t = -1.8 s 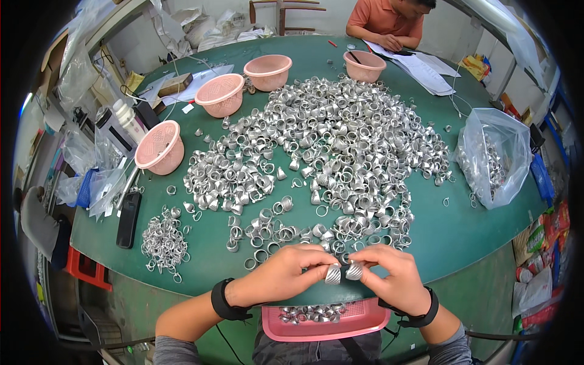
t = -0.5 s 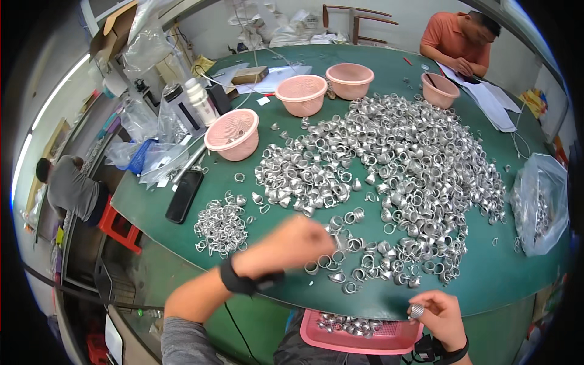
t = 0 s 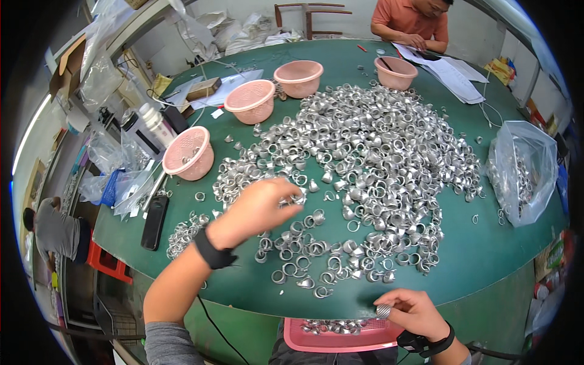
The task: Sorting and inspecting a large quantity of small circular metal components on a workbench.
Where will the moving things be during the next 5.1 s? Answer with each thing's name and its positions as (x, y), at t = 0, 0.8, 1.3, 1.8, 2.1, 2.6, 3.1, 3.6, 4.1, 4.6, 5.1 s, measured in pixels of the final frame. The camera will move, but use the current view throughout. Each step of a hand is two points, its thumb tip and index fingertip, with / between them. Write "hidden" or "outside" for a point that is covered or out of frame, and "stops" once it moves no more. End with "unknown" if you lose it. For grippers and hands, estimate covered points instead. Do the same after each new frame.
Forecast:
ribbed silver ring: (383, 311) (374, 301) (371, 326) hidden hidden hidden hidden hidden hidden hidden hidden
ribbed silver ring: hidden (362, 291) (349, 319) hidden hidden hidden hidden hidden hidden hidden hidden
ribbed silver ring: hidden hidden hidden hidden hidden hidden (387, 265) (381, 294) (373, 316) hidden hidden
ribbed silver ring: hidden hidden hidden hidden hidden hidden (409, 247) (394, 300) (398, 313) hidden hidden
left hand: (297, 210)/(299, 197) (354, 292)/(356, 295) (340, 320)/(337, 324) (377, 273)/(380, 256) (344, 263)/(347, 250) (385, 253)/(386, 244) (380, 263)/(385, 258) (380, 292)/(387, 283) (375, 318)/(378, 317) (391, 300)/(407, 289) (370, 283)/(381, 270)
right hand: (385, 313)/(378, 302) (379, 300)/(376, 289) (374, 323)/(368, 309) (397, 255)/(399, 239) (411, 256)/(409, 245) (407, 277)/(410, 271) (412, 260)/(414, 252) (396, 311)/(394, 281) (411, 304)/(389, 314) (423, 264)/(424, 262) (419, 263)/(425, 258)

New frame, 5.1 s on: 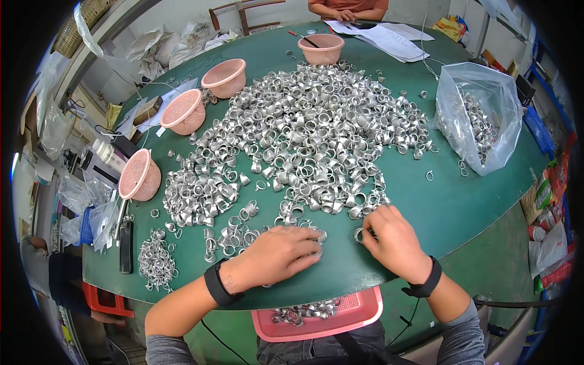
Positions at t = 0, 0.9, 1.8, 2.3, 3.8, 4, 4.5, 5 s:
ribbed silver ring: (320, 236) (335, 281) (314, 286) hidden hidden hidden hidden hidden
ribbed silver ring: (360, 235) (352, 281) (350, 289) (365, 287) (340, 288) (343, 308) hidden hidden
ribbed silver ring: hidden hidden hidden hidden (317, 293) (317, 322) hidden hidden
left hand: (313, 263)/(322, 248) (330, 295)/(338, 274) (313, 299)/(315, 280) (145, 179)/(138, 170) (318, 292)/(315, 314) (315, 324)/(306, 330) (337, 238)/(335, 220) (307, 225)/(302, 220)
right hand: (368, 233)/(373, 227) (357, 278)/(355, 271) (349, 286)/(352, 278) (365, 286)/(367, 277) (342, 292)/(330, 277) (343, 313)/(332, 300) (356, 215)/(357, 199) (354, 222)/(346, 214)

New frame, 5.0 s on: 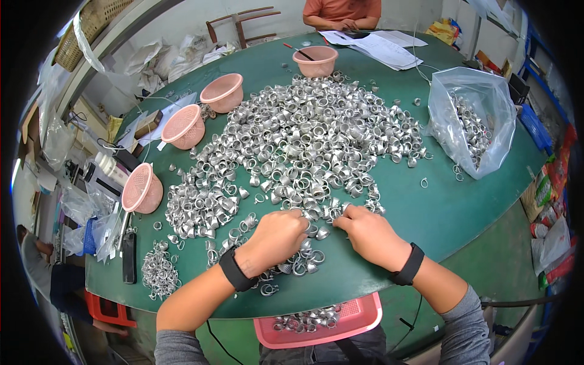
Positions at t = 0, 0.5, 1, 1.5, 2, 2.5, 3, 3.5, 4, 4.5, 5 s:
ribbed silver ring: hidden (319, 251) (313, 252) (301, 275) (304, 287) (311, 312) hidden hidden hidden hidden hidden
ribbed silver ring: hidden hidden hidden (332, 265) (326, 287) (331, 314) hidden hidden hidden hidden hidden
ribbed silver ring: hidden hidden hidden hidden hidden hidden hidden (305, 258) (313, 276) stops
ribbed silver ring: hidden hidden hidden hidden hidden hidden hidden (327, 254) (325, 280) (325, 285) (330, 283)
left hand: (305, 236)/(300, 232) (317, 259)/(310, 252) (314, 260)/(310, 258) (297, 272)/(312, 259) (306, 287)/(312, 280) (307, 308)/(315, 305) (316, 238)/(311, 234) (298, 256)/(303, 261) (306, 289)/(308, 280) (300, 293)/(302, 288) (301, 292)/(302, 285)
right hand: (350, 231)/(342, 224) (357, 226)/(356, 224) (359, 223)/(356, 211) (334, 262)/(328, 251) (325, 283)/(319, 284) (333, 312)/(337, 325) (325, 215)/(330, 209) (331, 247)/(328, 248) (330, 274)/(321, 265) (330, 282)/(322, 271) (329, 285)/(322, 277)

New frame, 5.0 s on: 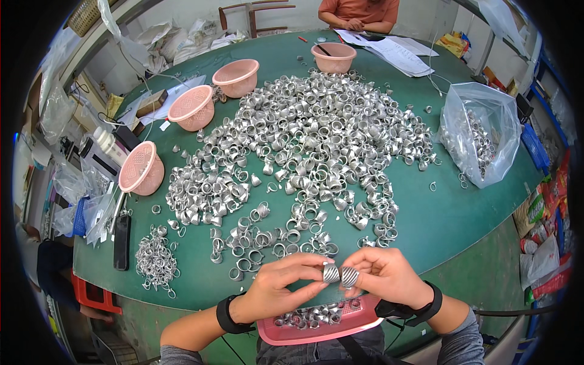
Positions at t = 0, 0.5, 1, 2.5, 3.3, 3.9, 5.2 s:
ribbed silver ring: (331, 273) (331, 318) hidden hidden hidden hidden hidden
ribbed silver ring: (349, 276) (347, 322) hidden hidden hidden hidden hidden
ribbed silver ring: hidden hidden hidden (327, 280) (307, 303) (274, 323) (335, 295)
ribbed silver ring: hidden hidden hidden (345, 284) (363, 303) hidden hidden
left hand: (320, 286)/(322, 278) (317, 326)/(321, 319) (327, 267)/(326, 254) (328, 285)/(333, 297) (304, 305)/(309, 304) (271, 324)/(277, 319) (331, 292)/(333, 285)
right hand: (349, 278)/(342, 271) (360, 320)/(356, 311) (336, 208)/(347, 203) (345, 284)/(338, 288) (366, 298)/(358, 296) (152, 175)/(154, 186) (355, 283)/(347, 276)

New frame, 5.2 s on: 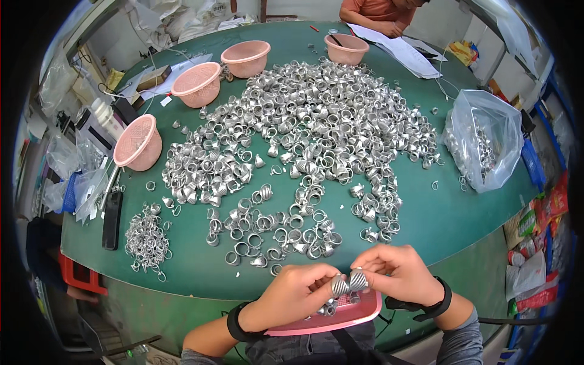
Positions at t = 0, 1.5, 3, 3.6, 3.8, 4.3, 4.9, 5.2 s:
ribbed silver ring: hidden hidden hidden hidden hidden (368, 260) (356, 270) (352, 273)
left hand: (336, 283)/(339, 276) (95, 274)/(73, 274) unknown
right hand: (362, 275)/(354, 267) (358, 309)/(351, 295) (353, 307)/(351, 298) (312, 259)/(310, 245) (300, 240)/(299, 232) (376, 252)/(363, 253) (334, 277)/(327, 266) (338, 277)/(329, 264)

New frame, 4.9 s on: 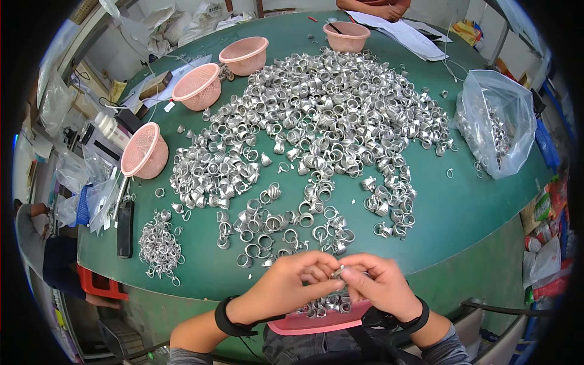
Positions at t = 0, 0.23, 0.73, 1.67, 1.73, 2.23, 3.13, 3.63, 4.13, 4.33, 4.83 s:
ribbed silver ring: (368, 269) (363, 273) (371, 273) (380, 279) (374, 280) (383, 280) (371, 291) (364, 297) (364, 302) stops
silver ring with stub: (338, 274) (341, 275) (349, 275) (358, 271) (353, 272) (370, 277) (331, 275) (342, 297) (342, 303) (343, 310) (341, 302)
thin silver ring: hidden hidden hidden (353, 286) (354, 292) (144, 253) hidden hidden hidden hidden hidden
left hand: (335, 283)/(334, 271) (330, 284)/(334, 272) (332, 279)/(338, 268) (344, 293)/(347, 288) (341, 296)/(344, 295) (155, 250)/(149, 247) (329, 287)/(328, 272) (327, 289)/(336, 280) (342, 285)/(351, 279) (341, 298)/(346, 296) (335, 287)/(338, 285)
right hand: (344, 277)/(338, 265) (349, 277)/(340, 263) (349, 287)/(350, 266) (352, 283)/(363, 265) (346, 287)/(357, 267) (364, 291)/(371, 269) (347, 287)/(342, 278) (342, 307)/(341, 291) (351, 308)/(343, 307) (351, 314)/(344, 313) (347, 313)/(343, 302)

